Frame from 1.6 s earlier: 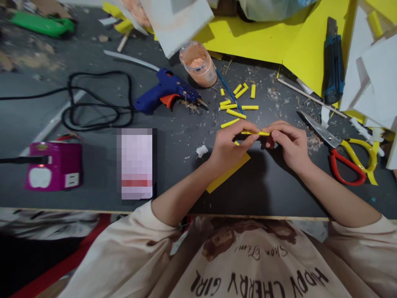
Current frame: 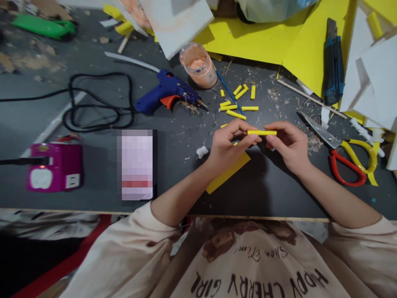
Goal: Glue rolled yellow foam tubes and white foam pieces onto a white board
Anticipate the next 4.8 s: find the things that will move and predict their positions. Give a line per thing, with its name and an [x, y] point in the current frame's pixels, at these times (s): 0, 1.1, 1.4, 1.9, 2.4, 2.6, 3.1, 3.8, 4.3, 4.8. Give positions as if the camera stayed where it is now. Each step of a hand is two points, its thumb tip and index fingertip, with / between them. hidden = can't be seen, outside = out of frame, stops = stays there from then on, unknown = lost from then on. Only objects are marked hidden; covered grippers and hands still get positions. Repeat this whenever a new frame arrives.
rolled yellow foam tube: [262, 132] [261, 137] [262, 137] [259, 139] [260, 136] [259, 137] [259, 131] [264, 126] [258, 94] [258, 94]
left hand: [259, 135]/[256, 135] [262, 139]/[259, 142] [263, 139]/[259, 142] [264, 140]/[263, 144] [259, 138]/[259, 142] [258, 139]/[257, 144] [256, 133]/[257, 139] [251, 129]/[250, 112] [230, 116]/[228, 97] [235, 124]/[240, 105]
right hand: [265, 136]/[263, 132] [264, 138]/[260, 139] [264, 139]/[262, 141] [267, 132]/[268, 149] [261, 138]/[259, 138] [260, 139]/[259, 140] [266, 132]/[261, 133] [275, 127]/[269, 124] [242, 166]/[234, 140] [242, 159]/[235, 159]

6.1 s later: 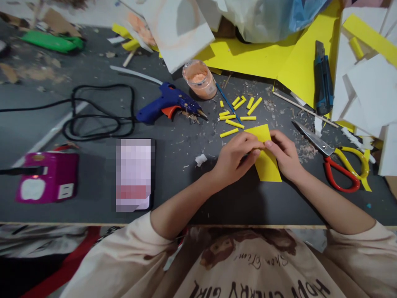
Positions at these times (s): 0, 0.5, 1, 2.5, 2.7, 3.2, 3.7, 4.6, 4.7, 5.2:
wide yellow foam strip: [264, 154] [257, 161] [255, 168] [259, 173] [258, 172] [258, 179] [251, 175] [256, 167] [255, 167] [255, 170]
left hand: [259, 150]/[262, 153] [254, 144]/[257, 141] [254, 145]/[258, 145] [261, 147]/[256, 149] [258, 145]/[255, 148] [251, 146]/[250, 148] [258, 148]/[252, 152] [251, 142]/[250, 144] [253, 143]/[252, 144] [244, 138]/[244, 139]
right hand: [264, 142]/[258, 142] [264, 141]/[260, 142] [261, 145]/[261, 146] [259, 149]/[260, 147] [261, 147]/[266, 149] [261, 148]/[261, 148] [263, 151]/[255, 155] [262, 146]/[261, 141] [262, 146]/[262, 146] [266, 141]/[265, 139]

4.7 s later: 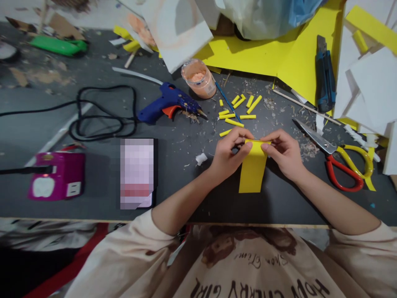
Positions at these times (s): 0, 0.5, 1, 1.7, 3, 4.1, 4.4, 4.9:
left hand: [252, 142]/[252, 143] [244, 137]/[244, 138] [259, 143]/[257, 146] [259, 145]/[260, 150] [250, 136]/[256, 140] [254, 142]/[256, 146] [254, 143]/[257, 146] [252, 137]/[252, 140]
right hand: [261, 144]/[261, 144] [265, 140]/[264, 137] [264, 146]/[257, 147] [258, 144]/[258, 152] [267, 135]/[263, 147] [259, 143]/[259, 147] [259, 144]/[259, 145] [263, 139]/[263, 141]

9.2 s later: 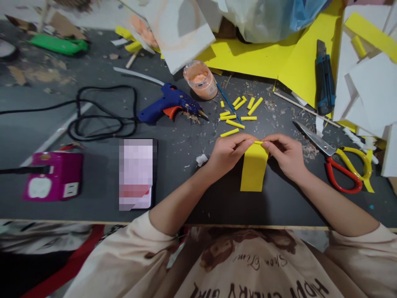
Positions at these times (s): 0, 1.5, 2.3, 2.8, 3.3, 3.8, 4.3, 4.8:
left hand: [253, 139]/[257, 145] [257, 144]/[260, 145] [255, 142]/[259, 142] [255, 141]/[257, 144] [253, 141]/[257, 146] [255, 144]/[254, 150] [257, 144]/[256, 148] [253, 139]/[245, 156]
right hand: [261, 142]/[260, 145] [261, 143]/[262, 147] [259, 143]/[260, 146] [261, 144]/[261, 144] [261, 144]/[261, 146] [262, 142]/[262, 151] stops

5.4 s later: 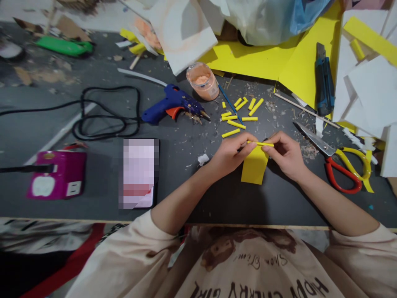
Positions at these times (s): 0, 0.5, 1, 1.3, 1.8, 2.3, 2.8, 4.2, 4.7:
right hand: [262, 146]/[264, 149] [263, 143]/[264, 147] [273, 140]/[261, 144] [272, 142]/[261, 145] [270, 140]/[263, 149] [266, 143]/[265, 155] [267, 139]/[267, 148] [260, 146]/[262, 150] [260, 146]/[261, 148]

